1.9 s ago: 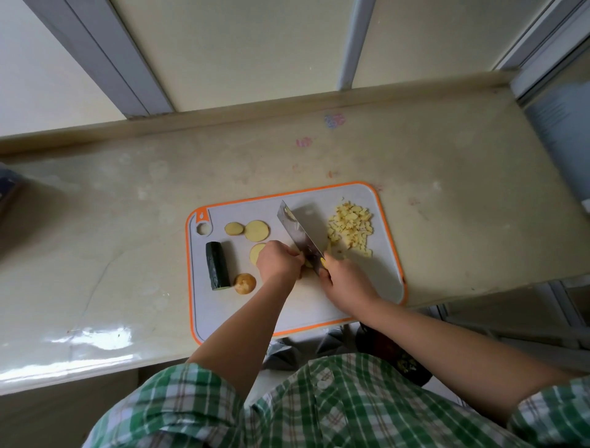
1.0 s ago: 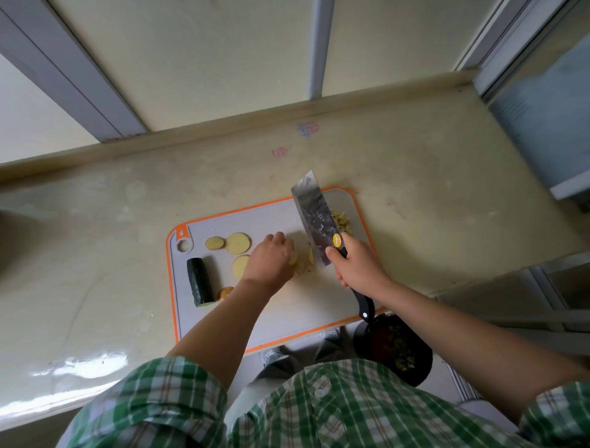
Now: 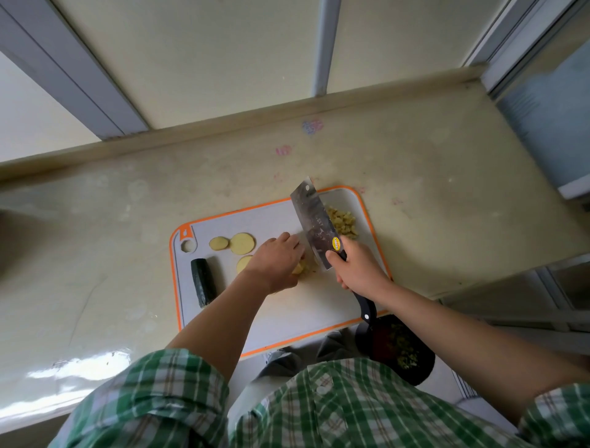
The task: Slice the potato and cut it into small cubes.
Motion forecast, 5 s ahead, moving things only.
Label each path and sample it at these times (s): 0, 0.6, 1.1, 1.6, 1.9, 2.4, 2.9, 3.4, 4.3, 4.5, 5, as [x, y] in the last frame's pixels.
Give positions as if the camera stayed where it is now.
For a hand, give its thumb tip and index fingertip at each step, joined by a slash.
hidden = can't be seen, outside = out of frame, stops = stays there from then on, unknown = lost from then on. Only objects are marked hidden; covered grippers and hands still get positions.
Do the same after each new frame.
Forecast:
cleaver with black handle: [323, 236] [320, 232] [345, 222] [330, 227] [321, 234] [317, 239] [318, 247] [308, 240] [308, 239] [302, 237] [300, 243]
bunch of cut potato strips: [299, 265] [295, 257] [318, 256] [298, 262] [297, 259] [297, 261] [302, 260] [295, 260] stops
left hand: [300, 273]/[300, 250] [297, 265]/[298, 245] [305, 267]/[318, 259] [302, 250]/[297, 241] [297, 266]/[295, 246] [297, 269]/[293, 252] [298, 260]/[288, 249] [293, 256]/[288, 246] [298, 264]/[292, 246] [294, 260]/[289, 250] [289, 260]/[290, 255]
right hand: [329, 250]/[336, 257] [327, 247]/[333, 254] [349, 239]/[352, 246] [335, 244]/[340, 252] [330, 250]/[336, 258] [326, 255]/[336, 261] [324, 265]/[330, 269] [316, 256]/[321, 257] [318, 255]/[325, 259] [314, 252]/[320, 255] [311, 263]/[312, 264]

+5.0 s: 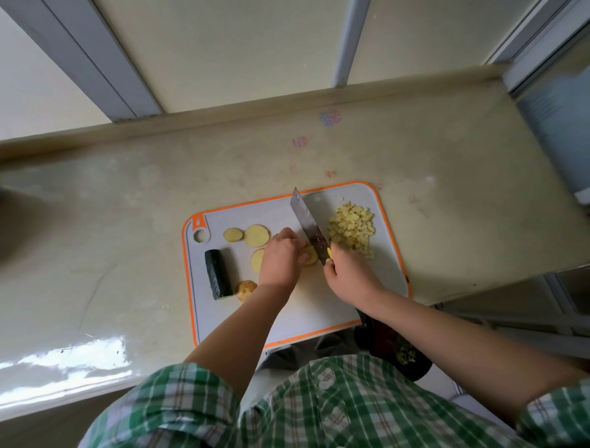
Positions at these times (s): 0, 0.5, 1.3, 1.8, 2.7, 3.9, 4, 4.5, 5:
cleaver with black handle: [317, 238] [317, 231] [313, 238] [313, 241] [312, 240] [310, 237] [309, 239] [304, 246] [317, 235]
bunch of cut potato strips: [310, 255] [309, 254] [307, 260] [306, 257] [304, 257] [302, 257] [301, 258] [297, 268] [294, 269]
left hand: [304, 254]/[305, 250] [304, 249]/[299, 241] [300, 250]/[300, 252] [313, 263]/[301, 238] [310, 263]/[300, 241] [297, 257]/[291, 256] [293, 257]/[289, 262] [292, 252]/[290, 254] [300, 274]/[284, 267]
right hand: [328, 259]/[329, 260] [329, 248]/[331, 251] [323, 256]/[325, 256] [325, 257]/[327, 255] [322, 257]/[325, 257] [320, 254]/[324, 257] [320, 257]/[325, 260] [313, 263]/[315, 265] [324, 250]/[328, 255]

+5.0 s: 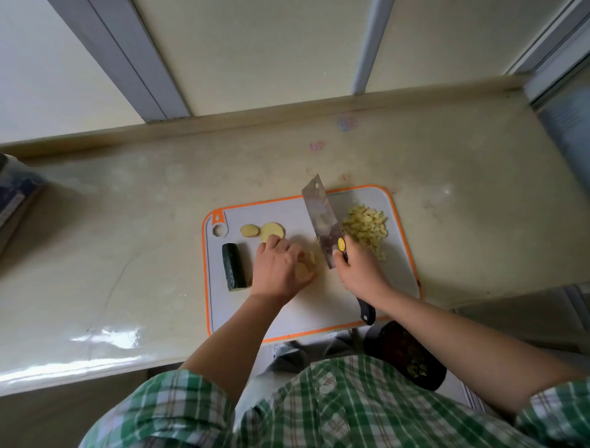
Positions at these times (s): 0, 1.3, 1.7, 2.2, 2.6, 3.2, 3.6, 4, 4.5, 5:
cleaver with black handle: [330, 234] [349, 229] [371, 215] [353, 231] [356, 239] [346, 239] [343, 239] [343, 242] [351, 241] [356, 242]
round potato slice: [272, 256] [272, 256] [272, 256] [272, 256] [273, 257] [276, 259] [289, 267] [295, 272] [322, 269] [326, 268]
round potato slice: hidden [293, 273] [293, 273] [293, 273] [293, 273] [293, 273] [293, 273] [294, 276] [320, 273] [324, 271]
left hand: [312, 271]/[296, 263] [279, 247]/[277, 247] [328, 232]/[319, 234] [308, 229]/[305, 228] [295, 256]/[281, 243] [283, 257]/[262, 247] [301, 273]/[283, 247] [301, 277]/[288, 256] [313, 276]/[322, 252] [328, 274]/[320, 248]
right hand: [336, 249]/[340, 253] [354, 245]/[361, 252] [375, 233]/[381, 239] [361, 247]/[369, 253] [365, 254]/[372, 258] [356, 256]/[360, 260] [353, 256]/[357, 259] [353, 259]/[359, 263] [360, 258]/[365, 261] [365, 257]/[370, 261]

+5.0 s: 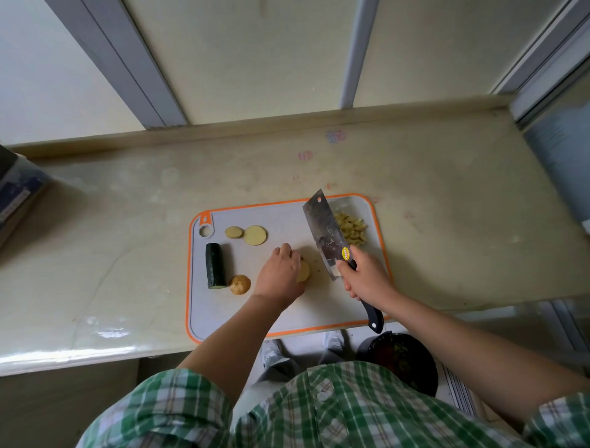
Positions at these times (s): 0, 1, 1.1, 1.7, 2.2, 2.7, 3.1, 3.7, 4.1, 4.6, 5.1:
cleaver with black handle: [332, 246] [333, 245] [325, 249] [324, 245] [313, 246] [305, 246] [303, 241] [316, 240] [330, 251] [319, 250] [314, 255]
round potato slice: [301, 270] [295, 255] [296, 255] hidden hidden hidden [291, 264] [291, 264] [292, 260] [298, 261] [297, 261]
round potato slice: [302, 274] [296, 259] [296, 259] hidden hidden hidden hidden [289, 265] [294, 265] [300, 266] [301, 267]
left hand: [305, 277]/[299, 252] [291, 255]/[288, 250] [293, 256]/[287, 252] [310, 221]/[314, 237] [296, 237]/[312, 251] [293, 231]/[302, 246] [287, 227]/[291, 243] [277, 249]/[275, 242] [287, 263]/[285, 252] [296, 259]/[290, 259] [297, 261]/[290, 260]
right hand: [340, 261]/[345, 265] [342, 259]/[349, 265] [335, 264]/[342, 269] [332, 264]/[329, 247] [327, 255]/[312, 236] [321, 247]/[312, 228] [324, 236]/[320, 222] [328, 261]/[340, 265] [342, 274]/[345, 274] [326, 262]/[334, 266] [324, 265]/[326, 263]

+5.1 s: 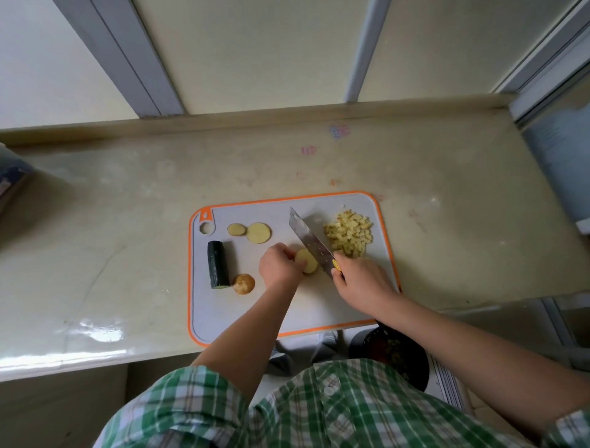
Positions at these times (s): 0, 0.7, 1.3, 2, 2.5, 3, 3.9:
right hand: [333, 265]/[335, 263] [328, 259]/[332, 262] [324, 263]/[327, 263] [326, 264]/[331, 268] [322, 260]/[329, 265] [325, 267]/[331, 269] [324, 267]/[331, 272]

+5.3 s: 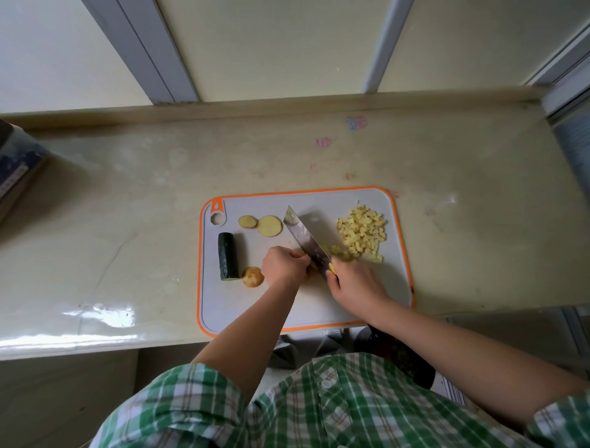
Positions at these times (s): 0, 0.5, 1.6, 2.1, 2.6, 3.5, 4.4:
cleaver with black handle: [316, 253] [349, 225] [335, 244] [331, 245] [327, 248] [320, 250] [319, 252]
round potato slice: [311, 265] [320, 251] [304, 252] [309, 258] stops
left hand: [304, 257]/[308, 265] [310, 250]/[304, 247] [303, 257]/[294, 239] [305, 265]/[302, 254] [308, 263]/[302, 243] [309, 260]/[303, 247] [305, 262]/[302, 250]
right hand: [328, 268]/[334, 270] [354, 239]/[365, 251] [345, 255]/[357, 264] [339, 259]/[351, 267] [336, 264]/[344, 270] [331, 265]/[337, 270] [328, 267]/[335, 273]

